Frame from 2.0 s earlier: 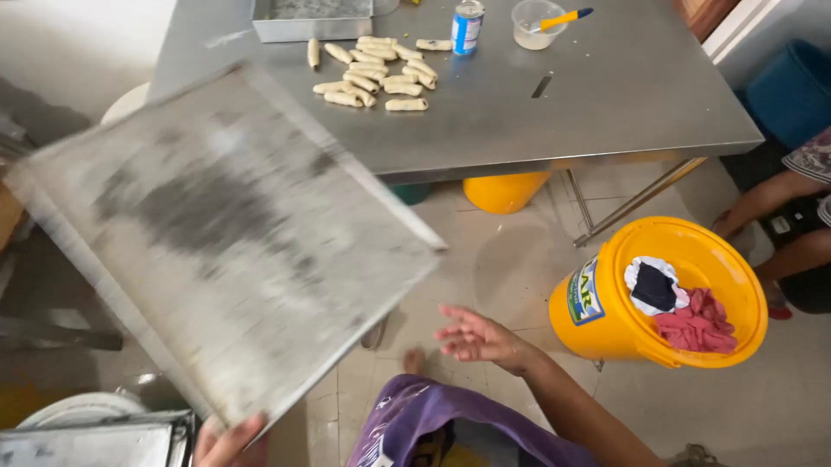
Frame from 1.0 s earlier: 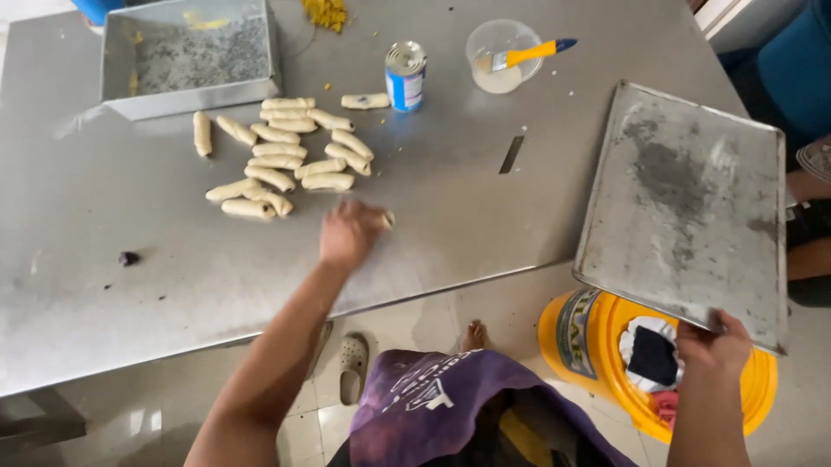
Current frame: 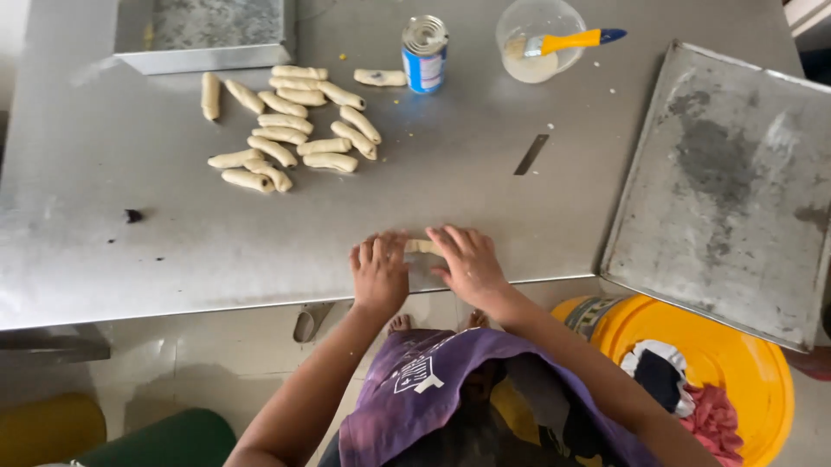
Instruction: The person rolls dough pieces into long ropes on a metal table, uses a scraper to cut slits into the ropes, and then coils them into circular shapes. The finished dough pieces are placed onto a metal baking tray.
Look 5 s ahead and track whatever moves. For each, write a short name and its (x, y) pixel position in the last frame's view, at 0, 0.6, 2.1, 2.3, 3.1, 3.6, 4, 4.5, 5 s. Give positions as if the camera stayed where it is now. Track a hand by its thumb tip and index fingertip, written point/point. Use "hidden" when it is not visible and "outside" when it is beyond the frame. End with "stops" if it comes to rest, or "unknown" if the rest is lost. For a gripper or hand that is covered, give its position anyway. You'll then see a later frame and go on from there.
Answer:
filled dough piece: (418, 245) hidden (411, 252) (415, 236) (410, 208) (408, 198) (407, 264) (403, 240) (403, 206)
left hand: (403, 269)/(406, 237) (407, 206)/(391, 168) (420, 285)/(417, 249) (416, 225)/(387, 190) (371, 178)/(326, 146) (359, 169)/(330, 135) (369, 288)/(347, 250) (360, 249)/(347, 211) (406, 182)/(390, 150)
right hand: (441, 269)/(434, 236) (406, 210)/(427, 163) (410, 301)/(422, 249) (424, 242)/(445, 195) (454, 190)/(477, 147) (460, 181)/(484, 139) (459, 295)/(473, 244) (453, 253)/(462, 205) (397, 204)/(415, 162)

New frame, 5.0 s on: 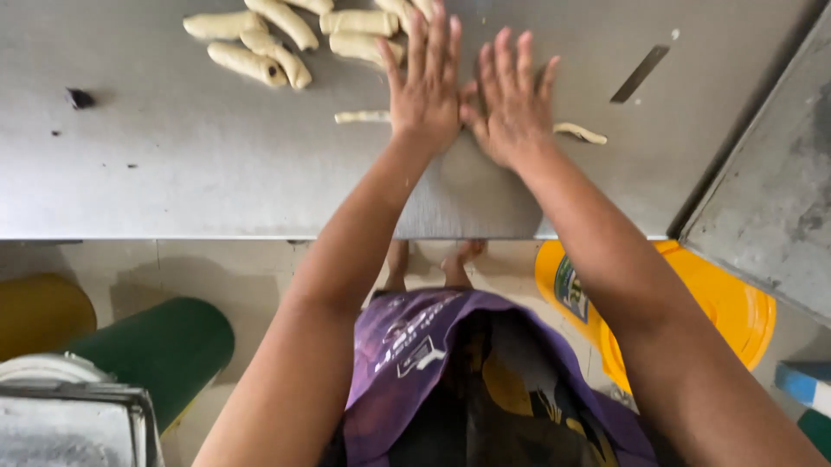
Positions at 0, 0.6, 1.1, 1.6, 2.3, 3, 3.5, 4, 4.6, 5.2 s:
filled dough piece: (467, 122) (464, 132) (471, 128) (468, 163) (477, 152) (490, 170) (467, 166) (476, 168) (471, 174) (467, 173)
thin metal scraper blade: (640, 74) (640, 74) (640, 74) (640, 74) (640, 74) (632, 85) (672, 137) (626, 206) (512, 222) (443, 202)
left hand: (474, 88)/(458, 34) (465, 120)/(453, 67) (437, 109)/(423, 60) (423, 168)/(415, 117) (392, 132)/(362, 66) (378, 131)/(339, 65) (298, 162)/(297, 176) (357, 156)/(365, 148) (364, 175)/(366, 160) (364, 180)/(369, 153)
right hand: (456, 117)/(486, 57) (441, 147)/(465, 86) (503, 103)/(552, 45) (515, 163)/(544, 101) (562, 158)/(596, 93) (653, 91)/(638, 72) (664, 139)/(677, 143) (617, 206)/(621, 199) (507, 227)/(518, 219) (439, 204)/(460, 175)

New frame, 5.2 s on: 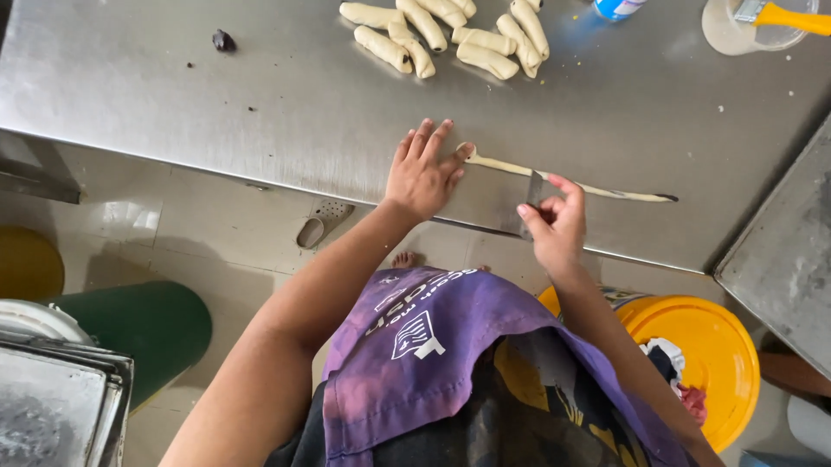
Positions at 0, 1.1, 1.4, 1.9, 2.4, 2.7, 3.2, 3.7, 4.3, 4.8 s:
filled dough piece: (558, 180) (554, 185) (559, 182) (563, 181) (565, 178) (566, 177) (562, 179) (559, 180) (574, 178) (544, 172)
thin metal scraper blade: (531, 202) (506, 184) (522, 185) (558, 193) (593, 197) (610, 198) (644, 202) (678, 204) (706, 164) (711, 168)
left hand: (462, 171)/(470, 150) (450, 170)/(459, 144) (450, 170)/(458, 144) (452, 170)/(461, 143) (454, 167)/(463, 140) (456, 165)/(465, 140) (457, 165)/(467, 141) (458, 164)/(467, 141) (481, 172)/(483, 150) (479, 175)/(478, 151)
right hand: (524, 205)/(548, 182) (507, 184)/(497, 170) (525, 188)/(516, 175) (560, 197)/(552, 184) (597, 206)/(589, 194) (616, 211)/(608, 199) (650, 216)/(643, 204) (679, 217)/(676, 203) (706, 176)/(719, 156) (583, 130)/(578, 109)

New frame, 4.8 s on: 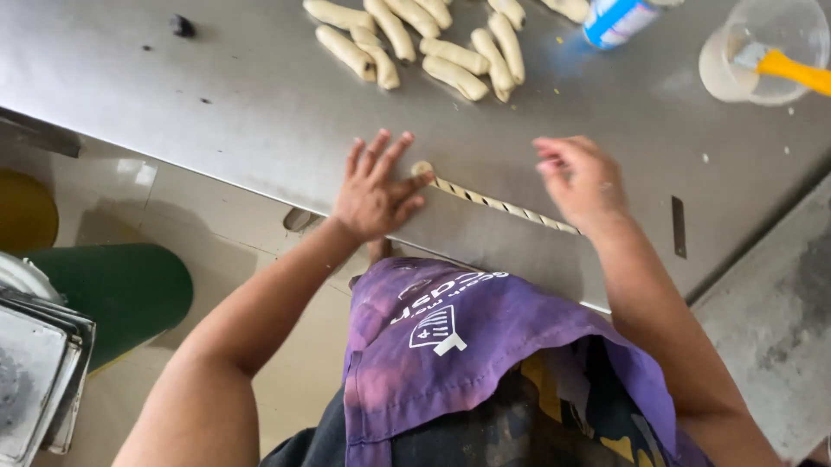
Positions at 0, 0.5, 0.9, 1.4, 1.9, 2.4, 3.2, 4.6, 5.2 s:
filled dough piece: (493, 204) (424, 174) (493, 169) (632, 218) (704, 266) (710, 259) (750, 280) (797, 285) outside
left hand: (425, 198)/(430, 172) (382, 177)/(379, 150) (489, 184)/(482, 167) (625, 224)/(620, 156) (680, 262)/(774, 228) (695, 267)/(704, 246) (709, 286)/(717, 269) (789, 307)/(792, 282) outside
right hand: (543, 165)/(539, 142) (417, 178)/(410, 162) (496, 162)/(492, 138) (645, 219)/(651, 207) (683, 266)/(701, 248) (721, 268)/(734, 248) (749, 289)/(768, 264) (783, 289)/(811, 272) outside

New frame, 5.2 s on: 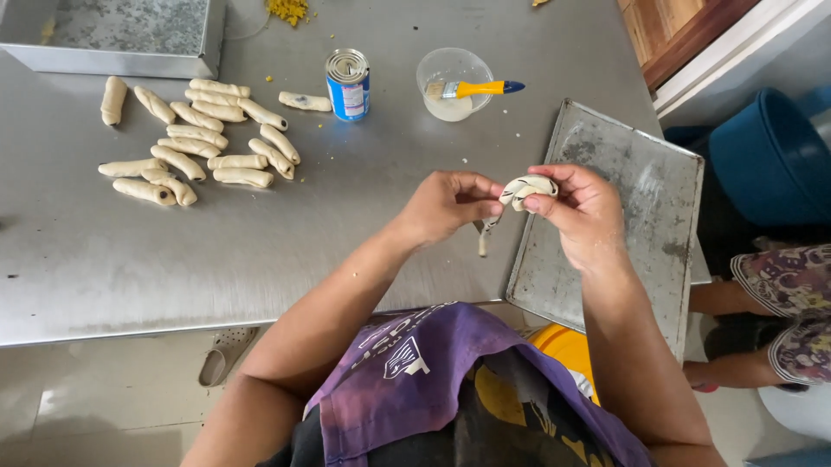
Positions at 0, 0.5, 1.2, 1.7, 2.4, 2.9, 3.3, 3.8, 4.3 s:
filled dough piece: (526, 192) (541, 182) (540, 180) (545, 206) (593, 215) (580, 273) (552, 282) (547, 272) (535, 280)
left hand: (504, 210)/(506, 195) (527, 200)/(522, 181) (513, 195)/(512, 177) (537, 212)/(545, 182) (550, 218)/(554, 204) (564, 276)/(563, 261) (538, 279)/(537, 263) (509, 272)/(515, 252) (509, 271)/(514, 252)
right hand: (523, 202)/(535, 168) (534, 196)/(562, 152) (532, 192)/(565, 143) (534, 234)/(560, 156) (584, 229)/(605, 198) (580, 273)/(592, 276) (545, 301)/(572, 279) (509, 303)/(546, 267) (527, 290)/(541, 268)

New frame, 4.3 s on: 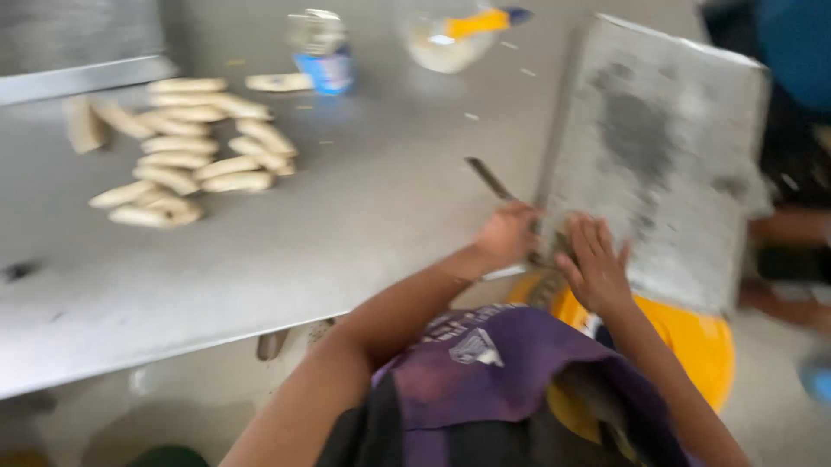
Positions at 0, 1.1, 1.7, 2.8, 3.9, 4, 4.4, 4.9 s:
filled dough piece: (238, 182) (351, 185) (357, 238) (357, 238) (352, 265) (345, 238) (350, 230) (359, 208)
left hand: (536, 234)/(540, 212) (393, 167)/(388, 123) (356, 253)/(346, 224) (539, 269)/(546, 260) (343, 274)/(334, 244) (356, 259)/(339, 217) (365, 250)/(362, 208) (360, 202)/(355, 164)
right hand: (558, 253)/(571, 225) (443, 259)/(459, 226) (538, 226)/(547, 216) (560, 248)/(567, 239) (359, 283)/(359, 244) (344, 275)/(356, 219) (346, 249)/(359, 196) (354, 204)/(365, 163)

